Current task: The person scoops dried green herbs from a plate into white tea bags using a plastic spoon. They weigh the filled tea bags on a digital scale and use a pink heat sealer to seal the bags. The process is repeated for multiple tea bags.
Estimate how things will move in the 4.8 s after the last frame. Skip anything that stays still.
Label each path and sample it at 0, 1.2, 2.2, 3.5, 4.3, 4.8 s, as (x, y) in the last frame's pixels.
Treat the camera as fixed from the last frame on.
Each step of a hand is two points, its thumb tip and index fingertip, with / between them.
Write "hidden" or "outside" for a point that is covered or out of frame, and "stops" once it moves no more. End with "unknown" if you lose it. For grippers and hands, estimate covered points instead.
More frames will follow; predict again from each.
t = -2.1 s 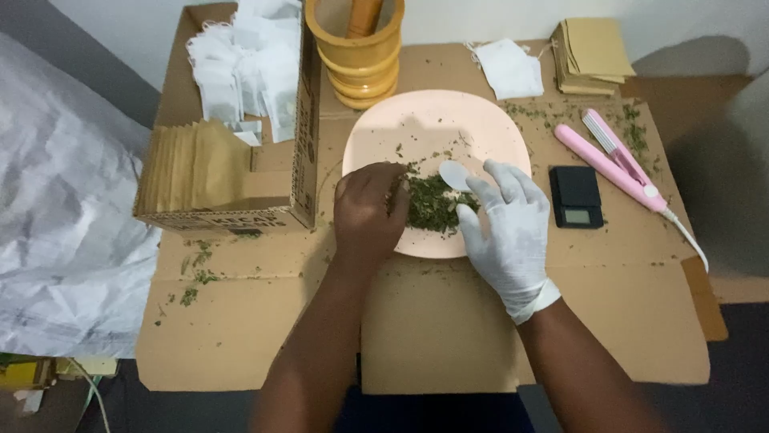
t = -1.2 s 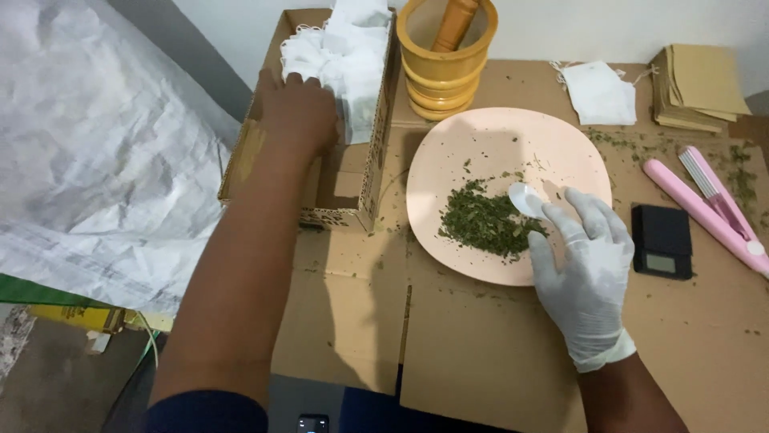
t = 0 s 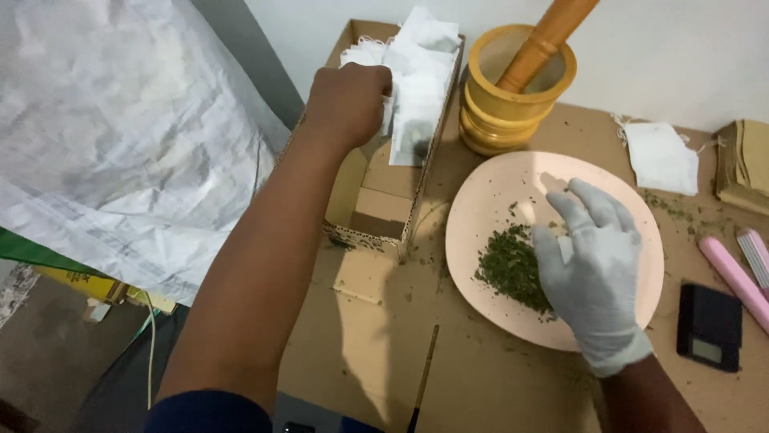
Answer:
white filled tea bag: (387, 111) (549, 207) (520, 206) (524, 210) stops
left hand: (356, 104)/(382, 98) (577, 211)/(562, 157) (529, 213)/(518, 195) (533, 214)/(525, 208) (523, 210)/(520, 204) (533, 213)/(529, 204)
right hand: (538, 223)/(552, 193) (549, 226)/(556, 211) outside outside stops

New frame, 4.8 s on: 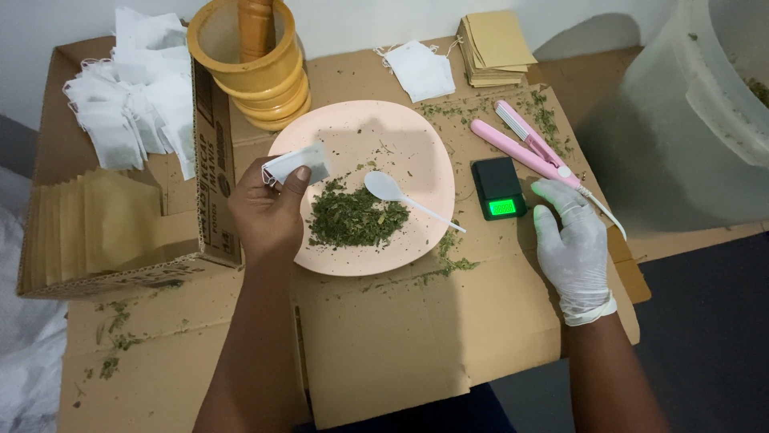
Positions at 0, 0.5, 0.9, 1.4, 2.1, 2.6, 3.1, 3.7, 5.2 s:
white filled tea bag: (298, 166) (299, 165) (298, 166) (299, 166) (311, 171) (353, 189) (362, 183) (363, 182) (315, 168)
white plastic spoon: (405, 198) (405, 198) (405, 198) (405, 198) (405, 198) hidden hidden hidden (403, 163)
left hand: (304, 164)/(300, 158) (303, 165)/(299, 160) (305, 165)/(301, 159) (303, 165)/(299, 160) (315, 173)/(312, 161) (358, 188)/(345, 174) (353, 178)/(363, 180) (360, 185)/(365, 172) (291, 170)/(297, 181)
right hand: (539, 208)/(537, 181) (539, 208)/(537, 182) (540, 208)/(536, 182) (538, 209)/(536, 182) (541, 198)/(544, 172) (379, 190)/(381, 150) (378, 177)/(380, 153) (378, 182)/(380, 151) (425, 174)/(435, 174)

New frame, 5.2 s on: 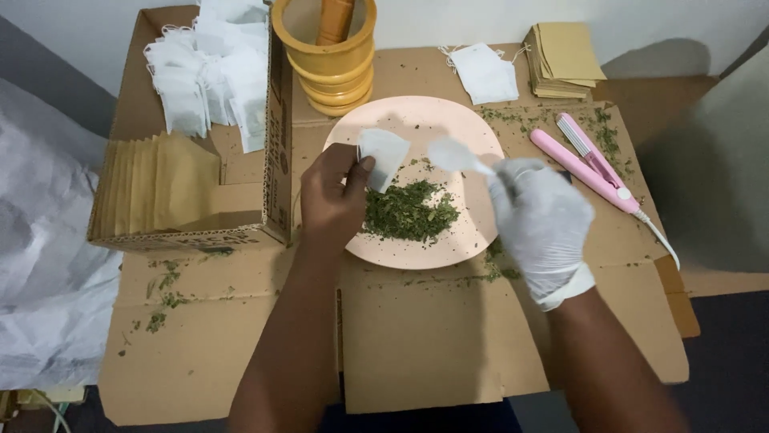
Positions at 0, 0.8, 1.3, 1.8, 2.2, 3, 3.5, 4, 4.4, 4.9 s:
white filled tea bag: (382, 156) (397, 165) (400, 172) (407, 162) (412, 162) (407, 163) (405, 161) (394, 156) (368, 129) (366, 150)
white plastic spoon: (471, 162) (449, 145) (446, 160) (452, 153) (451, 157) (450, 162) (450, 162) (461, 153) (469, 167) (427, 188)
left hand: (360, 156)/(363, 167) (377, 165)/(379, 165) (377, 173)/(385, 136) (379, 173)/(375, 136) (383, 172)/(381, 151) (385, 179)/(383, 154) (383, 177)/(379, 152) (377, 170)/(368, 142) (360, 153)/(332, 112) (342, 143)/(349, 139)
right hand: (487, 177)/(497, 178) (468, 154)/(469, 153) (457, 162)/(468, 161) (469, 165)/(473, 163) (464, 163)/(461, 159) (471, 166)/(460, 158) (473, 168)/(462, 156) (489, 163)/(486, 149) (489, 177)/(491, 169) (440, 194)/(448, 181)

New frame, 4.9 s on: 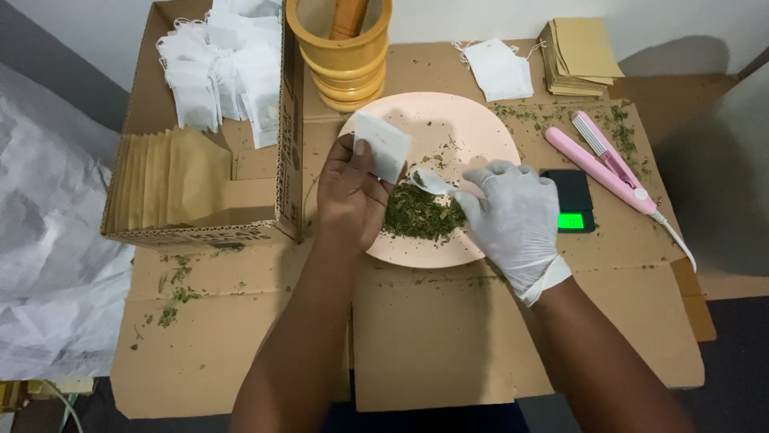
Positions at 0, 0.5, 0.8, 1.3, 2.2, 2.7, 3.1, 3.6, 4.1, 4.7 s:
white filled tea bag: (381, 147) (422, 162) (453, 169) (607, 186) (529, 227) (498, 214) (485, 207) (463, 203) (458, 205) (467, 208)
white plastic spoon: (442, 186) (455, 188) (463, 190) (480, 193) stops
left hand: (357, 140)/(365, 135) (403, 159)/(409, 151) (430, 179)/(427, 164) (435, 181)/(436, 171) (463, 196)/(480, 187) (468, 201)/(468, 194) (463, 207)/(457, 198) (462, 192)/(454, 199) (474, 222)/(438, 134) (453, 196)/(446, 164)
right hand: (455, 193)/(462, 179) (437, 159)/(442, 150) (474, 162)/(478, 151) (630, 160)/(606, 175) (549, 201)/(536, 197) (517, 187)/(517, 180) (509, 179)/(506, 174) (479, 187)/(479, 187) (479, 187)/(477, 184) (489, 188)/(487, 189)

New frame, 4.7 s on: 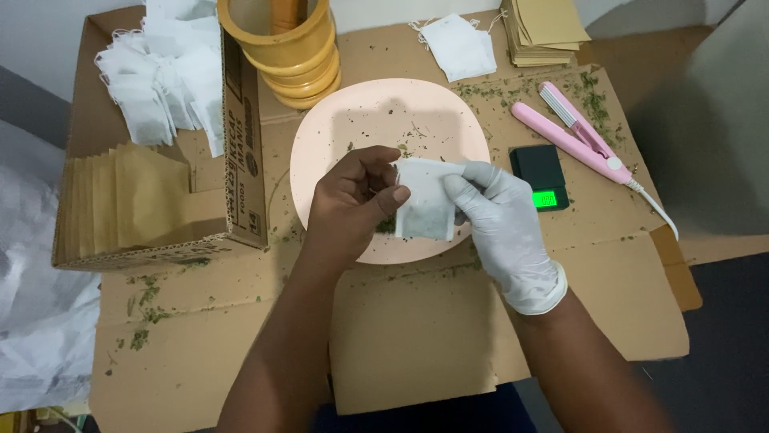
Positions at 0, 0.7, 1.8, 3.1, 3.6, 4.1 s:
white filled tea bag: (428, 198) (544, 151) (533, 157) stops
left hand: (405, 190)/(396, 156) (394, 183)/(392, 152) (394, 183)/(392, 153) (392, 176)/(389, 153) (380, 170)/(381, 151) (382, 172)/(382, 151)
right hand: (447, 176)/(446, 177) (559, 130)/(551, 154) (560, 128)/(572, 113) (599, 130)/(605, 105) (607, 131)/(607, 109) (608, 134)/(607, 108)

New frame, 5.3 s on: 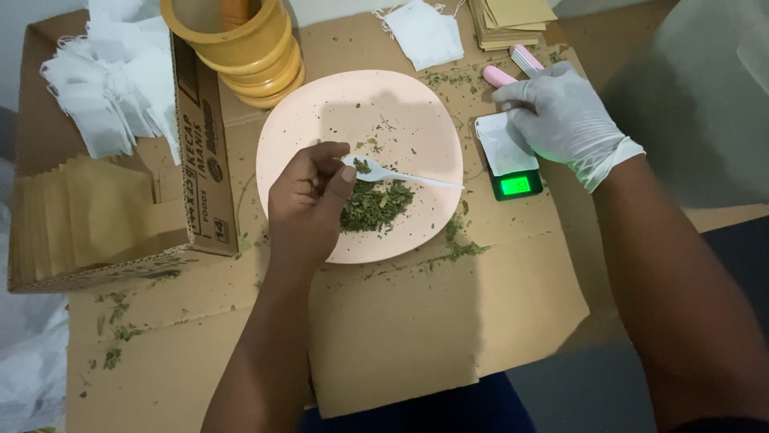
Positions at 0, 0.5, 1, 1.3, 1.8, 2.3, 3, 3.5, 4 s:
white filled tea bag: (506, 143) (501, 134) (412, 179) (387, 157) (366, 147) stops
left hand: (348, 171)/(349, 149) (376, 188)/(369, 160) (409, 213)/(403, 180) (387, 193)/(376, 181) (370, 181)/(360, 157) stops
right hand: (517, 108)/(496, 100) (526, 117)/(499, 85) (440, 142)/(402, 114) (524, 123)/(495, 80) (548, 185)/(541, 162) (522, 190)/(524, 156) (534, 179)/(520, 159) (533, 174)/(517, 157) (596, 165)/(551, 158)

